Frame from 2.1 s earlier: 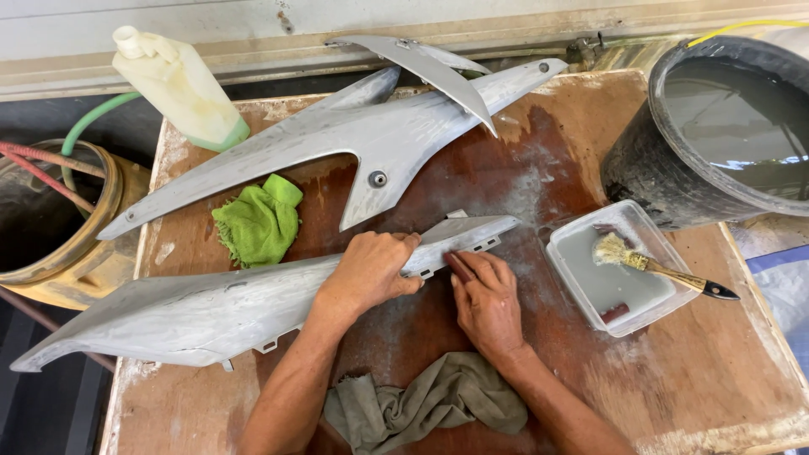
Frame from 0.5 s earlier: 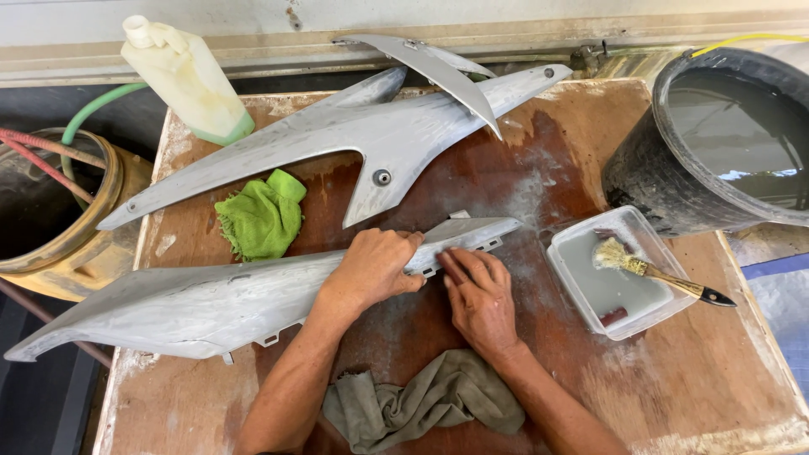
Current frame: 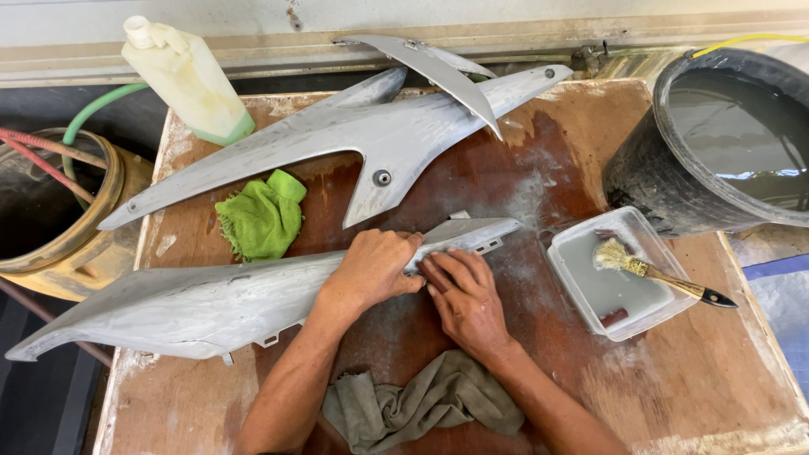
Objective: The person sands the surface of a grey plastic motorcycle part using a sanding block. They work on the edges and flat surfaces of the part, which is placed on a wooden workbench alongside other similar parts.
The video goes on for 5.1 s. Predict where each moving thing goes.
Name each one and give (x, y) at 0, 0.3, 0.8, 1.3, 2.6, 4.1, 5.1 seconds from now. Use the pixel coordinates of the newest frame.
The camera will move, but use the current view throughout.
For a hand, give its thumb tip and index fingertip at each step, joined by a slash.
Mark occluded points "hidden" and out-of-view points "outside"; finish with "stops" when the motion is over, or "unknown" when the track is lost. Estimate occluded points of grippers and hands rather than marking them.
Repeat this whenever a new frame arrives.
dark red sanding block: (435, 274) (452, 262) (430, 275) (441, 264) (465, 247) (480, 251) (441, 278)
right hand: (433, 284)/(425, 258) (442, 277)/(439, 250) (429, 285)/(422, 255) (437, 277)/(431, 249) (456, 260)/(452, 235) (471, 263)/(467, 241) (440, 286)/(431, 268)

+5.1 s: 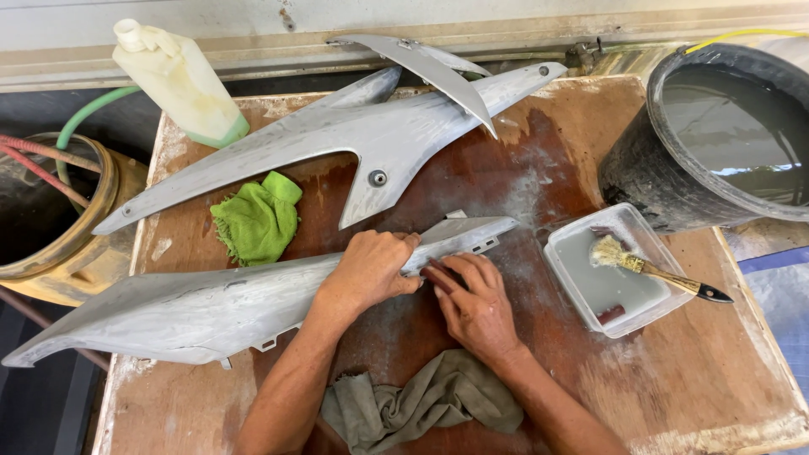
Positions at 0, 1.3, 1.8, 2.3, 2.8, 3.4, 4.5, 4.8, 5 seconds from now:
long grey plastic motorcycle panel with edge tabs: (263, 301) (264, 300) (262, 300) (263, 302) (262, 300) (264, 302) (262, 305) (266, 314) (273, 319)
dark red sanding block: (439, 278) (507, 248) (507, 246) (466, 262) (436, 280) (473, 262) (501, 249) stops
right hand: (438, 286)/(428, 268) (501, 257)/(497, 246) (501, 256)/(497, 242) (467, 273)/(459, 258) (435, 288)/(425, 270) (464, 275)/(458, 263) (494, 258)/(492, 250) stops

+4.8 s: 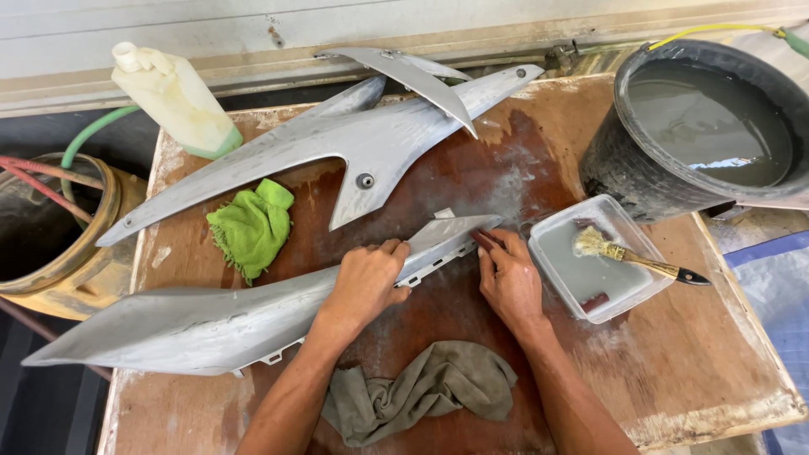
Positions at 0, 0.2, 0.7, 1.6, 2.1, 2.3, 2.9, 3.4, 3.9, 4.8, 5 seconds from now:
long grey plastic motorcycle panel with edge tabs: (265, 316) (272, 321) (275, 316) (276, 321) (274, 316) (278, 311) stops
dark red sanding block: (485, 241) (485, 244) (483, 242) (586, 253) (492, 254) (433, 264) (439, 247) (441, 250) stops
left hand: (400, 292)/(404, 248) (405, 298)/(408, 253) (430, 290)/(426, 247) (581, 278)/(558, 271) (449, 266)/(453, 249) (390, 266)/(386, 246) (401, 253)/(390, 237) stops
right hand: (481, 252)/(478, 242) (479, 253)/(477, 245) (480, 256)/(479, 254) (589, 264)/(593, 266) (494, 270)/(499, 277) (434, 285)/(423, 256) (438, 271)/(435, 233) (426, 279)/(432, 236) stops

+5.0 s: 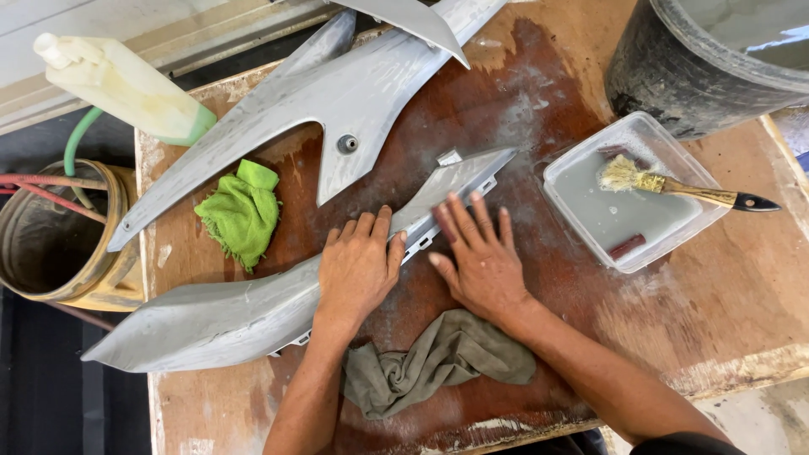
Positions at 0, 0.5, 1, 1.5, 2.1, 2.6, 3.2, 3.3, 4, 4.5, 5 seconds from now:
dark red sanding block: (446, 222) (437, 232) (443, 222) (448, 214) (445, 218) (431, 231) (434, 221) (429, 227) (445, 221) (474, 193) (484, 191)
left hand: (400, 235)/(384, 210) (400, 235)/(384, 210) (399, 235)/(384, 210) (399, 236)/(384, 211) (399, 235)/(384, 210) (398, 235)/(383, 210) (402, 241)/(384, 210) (401, 241)/(384, 210) (403, 241)/(384, 211) (404, 252)/(387, 209) (392, 283)/(400, 214)
right hand: (432, 258)/(438, 207) (423, 268)/(429, 216) (429, 252)/(437, 204) (437, 246)/(442, 197) (432, 252)/(436, 205) (425, 262)/(426, 213) (432, 245)/(424, 208) (432, 243)/(422, 213) (443, 239)/(439, 218) (473, 209)/(466, 179) (478, 206)/(479, 201)

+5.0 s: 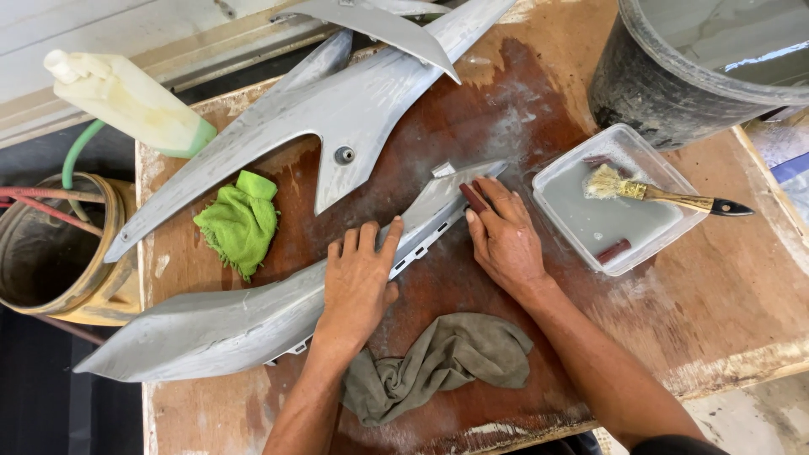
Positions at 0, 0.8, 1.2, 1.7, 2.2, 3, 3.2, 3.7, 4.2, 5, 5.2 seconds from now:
long grey plastic motorcycle panel with edge tabs: (291, 306) (281, 297) (279, 297) (276, 295) (274, 297) (275, 296) (273, 295) (270, 295) (267, 294) (244, 297) (242, 298)
dark red sanding block: (474, 198) (478, 209) (483, 212) (461, 227) (432, 249) (430, 252) (431, 249) (434, 245) (429, 245) (422, 245) (417, 244)
left hand: (388, 288)/(395, 221) (376, 276)/(380, 221) (378, 275)/(380, 223) (380, 276)/(381, 224) (382, 274)/(383, 228) (382, 274)/(381, 225) (380, 273)/(381, 225) (380, 273)/(381, 225) (379, 274)/(382, 223) (368, 282)/(373, 232) (366, 281)/(371, 233)
right hand: (469, 213)/(470, 208) (472, 219)/(477, 221) (473, 225)/(472, 219) (454, 239)/(454, 233) (430, 262)/(421, 247) (426, 265)/(419, 254) (430, 261)/(424, 250) (429, 258)/(422, 248) (430, 258)/(411, 243) (431, 260)/(409, 248) (426, 258)/(404, 248)

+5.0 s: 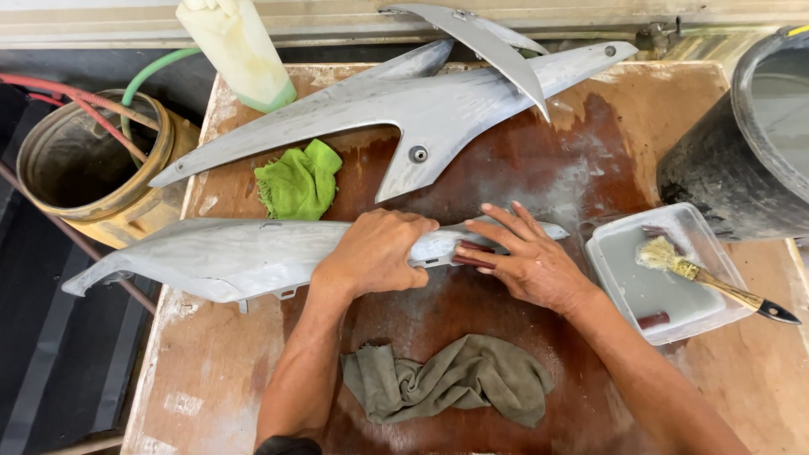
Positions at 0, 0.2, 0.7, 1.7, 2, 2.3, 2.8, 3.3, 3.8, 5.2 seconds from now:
long grey plastic motorcycle panel with edge tabs: (296, 253) (295, 253) (292, 249) (293, 260) (308, 284) (311, 287) (294, 256) (292, 247) (283, 244) (281, 244)
dark red sanding block: (474, 254) (470, 251) (481, 260) (461, 260) (461, 269) (460, 269) (460, 272) (444, 269) (451, 269) (482, 266)
left hand: (417, 274)/(432, 228) (416, 272)/(430, 228) (409, 280)/(425, 244) (416, 274)/(422, 242) (416, 280)/(427, 241) (399, 301)/(410, 240) (354, 258)/(380, 230) (358, 252)/(380, 231) (357, 250)/(379, 227) (361, 255)/(380, 230)
right hand: (479, 270)/(462, 253) (475, 267)/(457, 251) (485, 283)/(465, 258) (464, 278)/(445, 257) (460, 284)/(447, 268) (461, 282)/(447, 268) (464, 291)/(444, 272) (456, 289)/(433, 270) (460, 288)/(439, 268) (476, 280)/(465, 251)

